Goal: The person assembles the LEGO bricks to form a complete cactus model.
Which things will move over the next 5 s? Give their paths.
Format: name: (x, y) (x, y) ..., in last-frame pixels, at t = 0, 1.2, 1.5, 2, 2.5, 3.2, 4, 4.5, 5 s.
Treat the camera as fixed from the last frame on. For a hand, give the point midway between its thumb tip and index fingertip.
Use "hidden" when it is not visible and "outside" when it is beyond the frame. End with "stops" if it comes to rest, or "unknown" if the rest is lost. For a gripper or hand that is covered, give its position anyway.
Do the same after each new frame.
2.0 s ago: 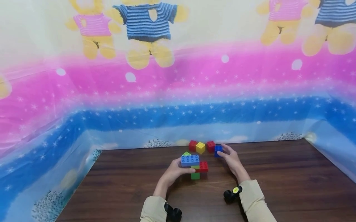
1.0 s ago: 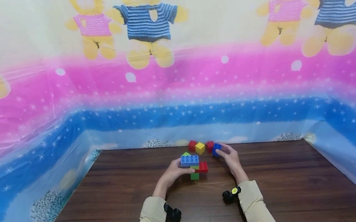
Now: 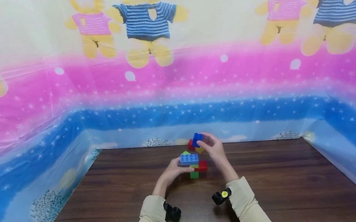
dark blue square brick: (197, 140) (181, 152) stops
right hand: (195, 136) (180, 146) (180, 147) (180, 148) (179, 149) (179, 149) (180, 151) (180, 150) (186, 145)

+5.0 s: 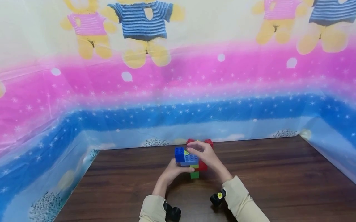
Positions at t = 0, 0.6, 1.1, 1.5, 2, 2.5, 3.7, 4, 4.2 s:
lime green brick: (187, 153) (187, 153) (187, 153) (185, 154) (185, 155) (187, 155) (190, 154) (195, 154) (198, 154)
right hand: (185, 146) (185, 146) (183, 150) (181, 152) (181, 153) (181, 154) (185, 150) (190, 152) (192, 152)

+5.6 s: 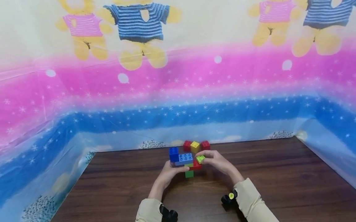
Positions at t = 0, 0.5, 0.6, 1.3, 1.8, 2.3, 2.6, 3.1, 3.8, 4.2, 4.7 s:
right hand: (194, 156) (194, 156) (194, 156) (193, 156) (193, 157) (192, 157) (192, 157) (192, 157) (198, 149) (206, 141) (204, 141)

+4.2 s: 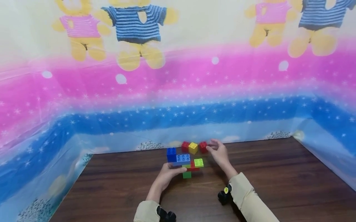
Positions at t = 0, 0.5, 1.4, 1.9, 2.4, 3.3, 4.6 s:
red square brick: (203, 147) (204, 147) (204, 147) (203, 145) (195, 143) (185, 150) (186, 153)
right hand: (204, 142) (202, 141) (199, 145) (197, 142) (190, 140) (181, 147) (182, 150)

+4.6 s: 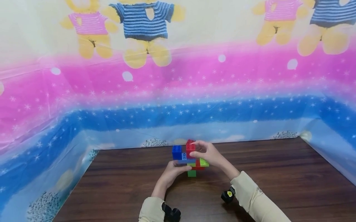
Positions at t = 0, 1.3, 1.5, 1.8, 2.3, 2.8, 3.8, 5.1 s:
right hand: (186, 148) (186, 148) (187, 149) (186, 150) (187, 150) (187, 149) (196, 139) (194, 144)

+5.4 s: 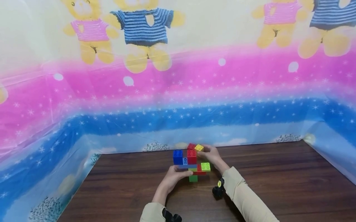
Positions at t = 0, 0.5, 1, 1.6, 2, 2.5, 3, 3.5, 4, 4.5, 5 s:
yellow square brick: (199, 149) (201, 150) (205, 151) (210, 152) (213, 154) (213, 155) (211, 159) stops
right hand: (196, 147) (199, 146) (202, 146) (207, 147) (209, 149) (209, 150) (207, 154) stops

